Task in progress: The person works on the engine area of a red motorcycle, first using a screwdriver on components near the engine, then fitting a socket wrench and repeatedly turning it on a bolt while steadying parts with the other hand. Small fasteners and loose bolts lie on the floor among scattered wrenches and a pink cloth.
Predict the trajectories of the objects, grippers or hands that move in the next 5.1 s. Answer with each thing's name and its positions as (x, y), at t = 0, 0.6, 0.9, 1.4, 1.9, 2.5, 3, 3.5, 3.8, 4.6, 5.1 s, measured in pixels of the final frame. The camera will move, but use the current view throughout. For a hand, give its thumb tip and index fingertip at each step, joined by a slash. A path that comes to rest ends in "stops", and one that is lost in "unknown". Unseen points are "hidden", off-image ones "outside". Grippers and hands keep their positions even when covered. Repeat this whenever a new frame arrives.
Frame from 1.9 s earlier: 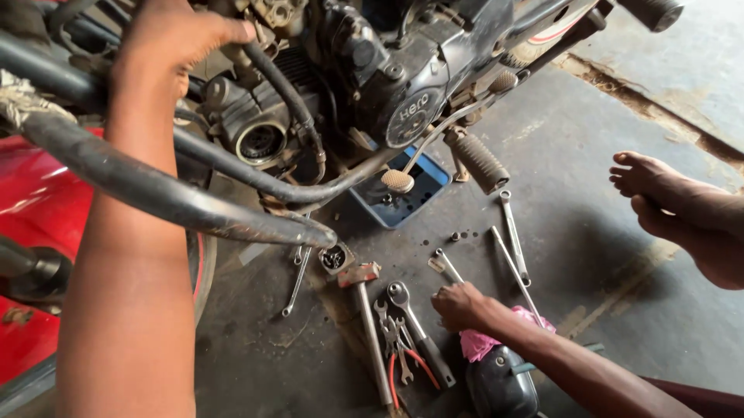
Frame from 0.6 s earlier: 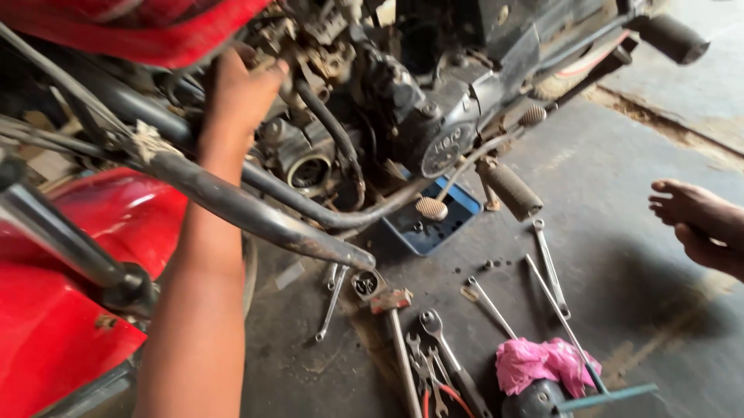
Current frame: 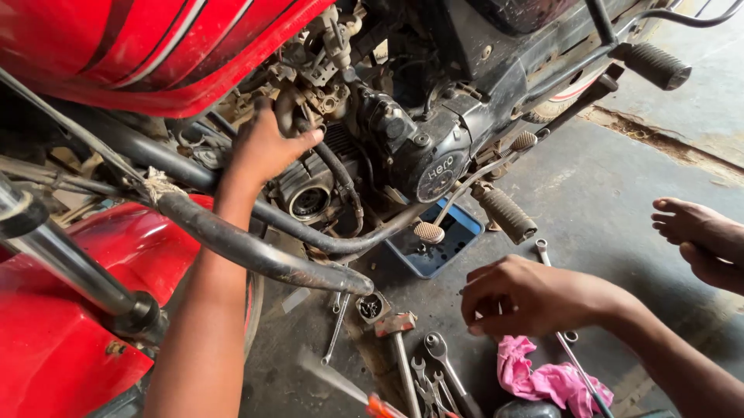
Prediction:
red-handled screwdriver: (358, 395) (322, 337) (317, 340) (376, 343) (439, 342) (442, 345) (436, 345) (440, 338) (443, 335) (441, 328) (438, 314)
round metal sprocket: (372, 307) (372, 307) (372, 307) (372, 307) (356, 305) (346, 321) hidden hidden hidden hidden hidden
left hand: (313, 131)/(273, 99) (315, 129)/(278, 95) (312, 127)/(271, 88) (305, 130)/(269, 89) (366, 316)/(339, 295) (356, 331)/(329, 311) (323, 372)/(303, 353) (350, 321)/(344, 319) (362, 288)/(359, 284) (365, 282)/(363, 271) (349, 352)/(344, 341)
right hand: (468, 338)/(468, 332) (317, 366)/(318, 337) (313, 343)/(321, 331) (369, 358)/(365, 352) (431, 352)/(424, 345) (433, 358)/(426, 351) (434, 362)/(435, 331) (439, 358)/(436, 329) (441, 356)/(441, 327) (443, 349)/(441, 325) (434, 332)/(430, 312)

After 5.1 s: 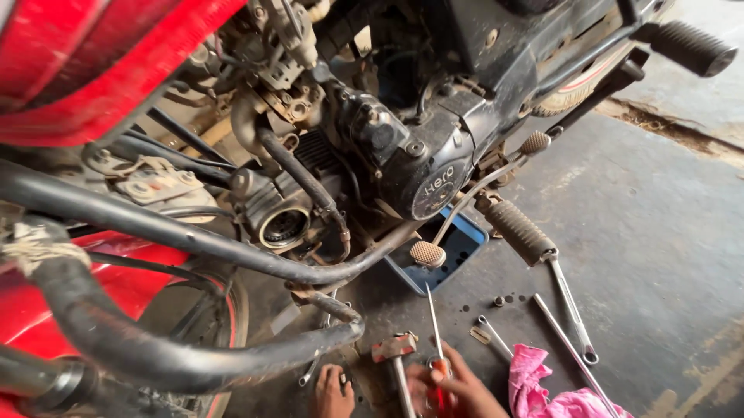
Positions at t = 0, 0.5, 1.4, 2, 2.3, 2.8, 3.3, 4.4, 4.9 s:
red-handled screwdriver: (439, 348) (425, 262) (345, 223) (347, 221) (344, 227) (343, 226) (343, 228) (354, 226) (353, 220)
left hand: (347, 382)/(341, 370) outside (211, 245)/(215, 209) (305, 279)/(306, 214) (309, 278)/(300, 234) (289, 288)/(296, 238) (292, 277)/(293, 231) (302, 269)/(288, 235) (308, 264)/(290, 232)
right hand: (435, 371)/(431, 342) (457, 304)/(438, 253) (358, 249)/(351, 215) (361, 250)/(357, 218) (355, 249)/(354, 221) (358, 255)/(354, 228) (357, 257)/(353, 229) (374, 249)/(364, 226) (375, 248)/(368, 216)

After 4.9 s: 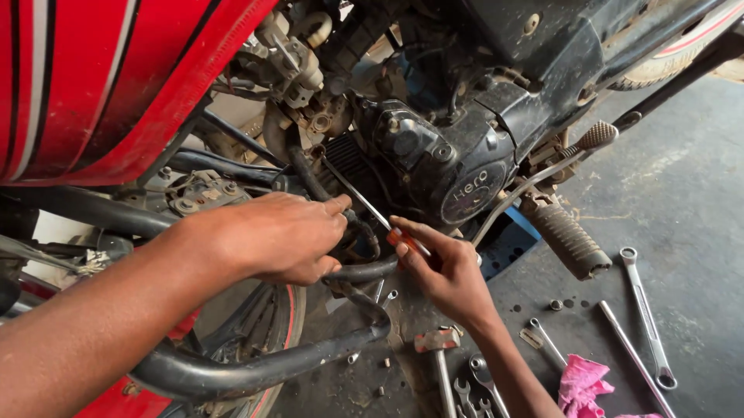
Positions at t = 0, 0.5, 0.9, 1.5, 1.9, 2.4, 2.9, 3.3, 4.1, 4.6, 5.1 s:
red-handled screwdriver: (381, 222) (373, 222) (356, 234) (354, 232) (361, 232) (359, 229) (374, 215) (341, 220) (369, 222) (356, 222) (368, 224)
left hand: (329, 270)/(318, 236) (331, 270)/(313, 242) (335, 274)/(310, 254) (327, 271)/(302, 249) (339, 268)/(297, 249) (339, 263)/(305, 245) (338, 261)/(298, 244) (334, 262)/(299, 242) (339, 259)/(306, 234) (335, 262)/(303, 237) (337, 259)/(294, 240)
right hand: (402, 251)/(398, 217) (387, 248)/(384, 223) (362, 260)/(364, 231) (364, 262)/(363, 234) (371, 260)/(370, 233) (372, 257)/(370, 230) (390, 234)/(383, 210) (343, 238)/(346, 214) (377, 243)/(374, 220) (362, 244)/(364, 219) (376, 251)/(373, 225)

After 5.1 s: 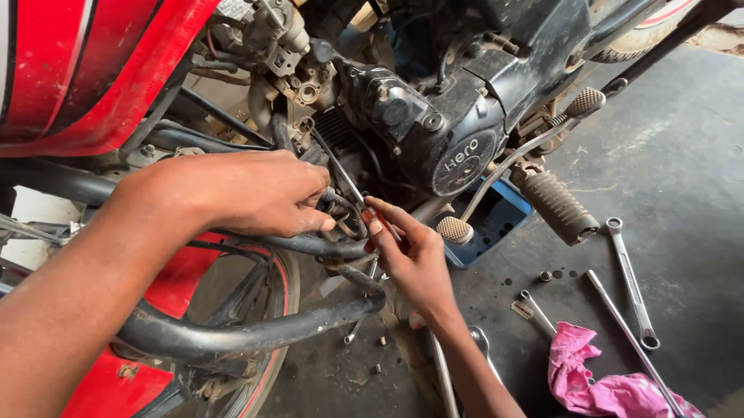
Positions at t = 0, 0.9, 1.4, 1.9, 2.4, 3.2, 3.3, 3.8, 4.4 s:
red-handled screwdriver: (362, 202) (489, 322) (526, 341) (507, 363) stops
pink cloth: (599, 380) (599, 380) (599, 380) (592, 370) outside outside outside outside outside
ratchet socket wrench with black grip: (494, 372) (494, 372) (494, 372) (494, 372) (494, 372) (494, 372) (494, 372) (494, 372) (478, 379)
small metal ring: (307, 124) (457, 247) hidden hidden hidden hidden hidden hidden hidden
left hand: (333, 230)/(288, 213) (207, 234)/(202, 233) (105, 338)/(128, 355) unknown
right hand: (372, 225)/(367, 201) (482, 354)/(493, 336) (525, 368)/(527, 350) (606, 386)/(595, 366) outside/(357, 413) (421, 400)/(425, 397) (432, 395)/(435, 393) (490, 381)/(503, 389) (473, 390)/(479, 383)

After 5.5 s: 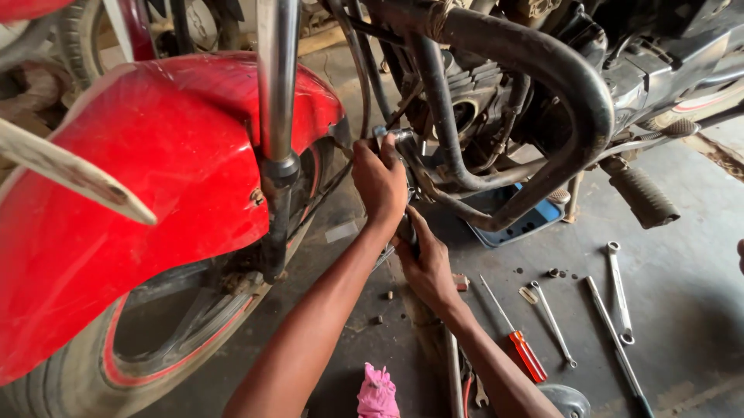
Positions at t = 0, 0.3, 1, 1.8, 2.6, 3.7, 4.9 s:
ratchet socket wrench with black grip: (398, 195) (395, 186) (396, 178) (394, 182) (395, 175) (395, 189) (391, 175)
left hand: (390, 135)/(380, 147) (390, 131)/(379, 138) (396, 137)/(387, 137) (387, 155)/(386, 155) (399, 152)/(383, 127) (396, 149)/(387, 135) (399, 147)/(390, 124)
right hand: (394, 238)/(406, 202) (393, 231)/(397, 203) (382, 221)/(385, 206) (387, 214)/(387, 215) (374, 200)/(379, 184) (376, 228)/(389, 214) (379, 197)/(371, 189)

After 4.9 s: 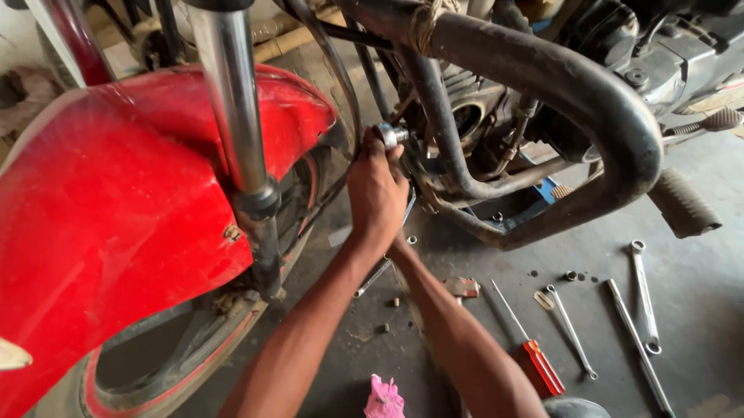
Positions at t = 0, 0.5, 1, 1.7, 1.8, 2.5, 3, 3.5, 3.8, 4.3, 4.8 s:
ratchet socket wrench with black grip: (389, 174) (410, 214) (391, 174) (412, 215) (414, 222) (406, 209) (395, 178) (411, 201) (403, 182) (402, 169) (403, 145)
left hand: (392, 152)/(381, 127) (400, 133)/(383, 161) (395, 152)/(389, 150) (390, 136)/(383, 166) (394, 139)/(389, 172) (407, 143)/(392, 136) (411, 138)/(397, 136) (399, 142)/(387, 137) (403, 132)/(372, 97) (402, 134)/(365, 99) (392, 140)/(380, 93)
right hand: (377, 198)/(369, 188) (399, 262)/(423, 270) (393, 166)/(375, 168) (422, 275)/(431, 293) (418, 276)/(447, 299) (402, 268)/(413, 278) (366, 230)/(372, 215) (428, 245)/(425, 253) (406, 250)/(414, 241) (407, 235)/(405, 212) (384, 163)/(381, 152)

